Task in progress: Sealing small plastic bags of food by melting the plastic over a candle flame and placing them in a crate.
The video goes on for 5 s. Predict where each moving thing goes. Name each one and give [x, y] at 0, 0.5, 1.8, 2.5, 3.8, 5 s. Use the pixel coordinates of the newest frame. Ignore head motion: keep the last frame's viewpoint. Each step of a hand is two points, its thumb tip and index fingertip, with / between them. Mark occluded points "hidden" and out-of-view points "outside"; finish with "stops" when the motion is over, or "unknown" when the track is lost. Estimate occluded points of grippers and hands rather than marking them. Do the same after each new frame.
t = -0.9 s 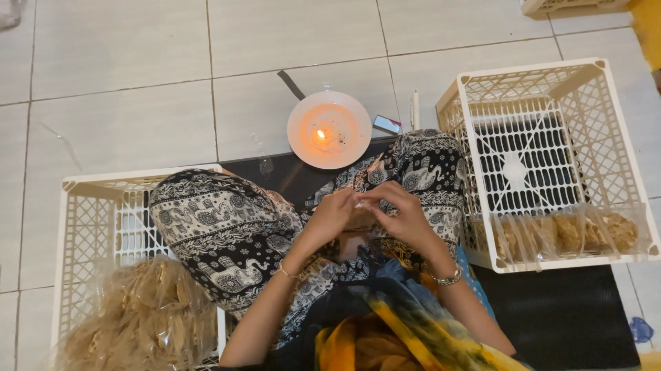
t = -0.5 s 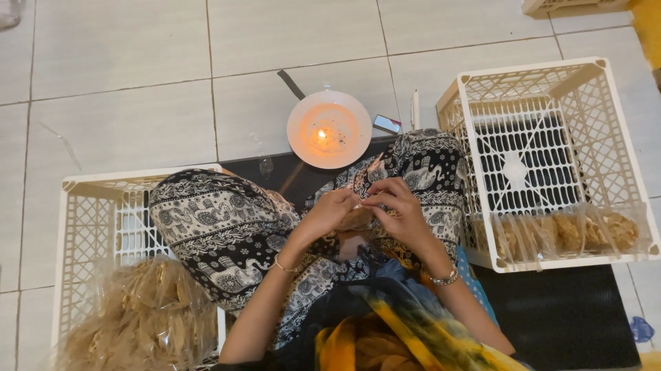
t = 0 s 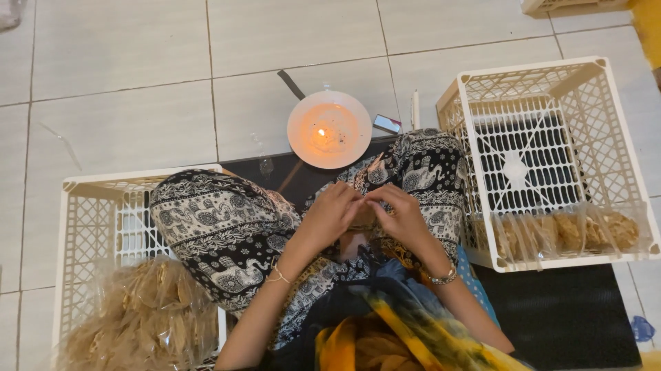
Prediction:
small clear plastic bag of brown snacks: [362, 214] [363, 209] [361, 208] [362, 209] [355, 195] [364, 196]
left hand: [360, 205]/[361, 201] [353, 200]/[358, 199] [357, 193]/[357, 195] [355, 195]/[358, 196] [327, 188]/[331, 192] [322, 191]/[327, 197]
right hand: [371, 203]/[362, 201] [383, 187]/[371, 182] [376, 187]/[367, 184] [374, 186]/[364, 186] [373, 167]/[364, 168] [380, 166]/[375, 166]

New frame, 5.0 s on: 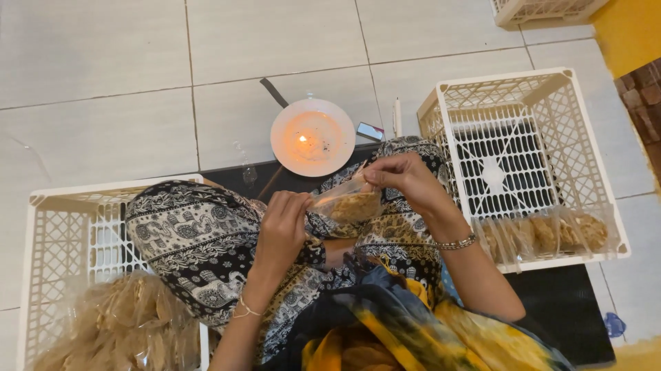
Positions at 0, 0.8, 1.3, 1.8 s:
small clear plastic bag of brown snacks: [350, 204] [342, 216] [353, 217] [353, 220]
left hand: [308, 200]/[313, 205] [297, 209]/[304, 215] [344, 201]/[343, 202] [344, 208]/[345, 212]
right hand: [366, 174]/[360, 174] [362, 197]/[352, 195] [356, 200]/[347, 196] [355, 202]/[347, 199]

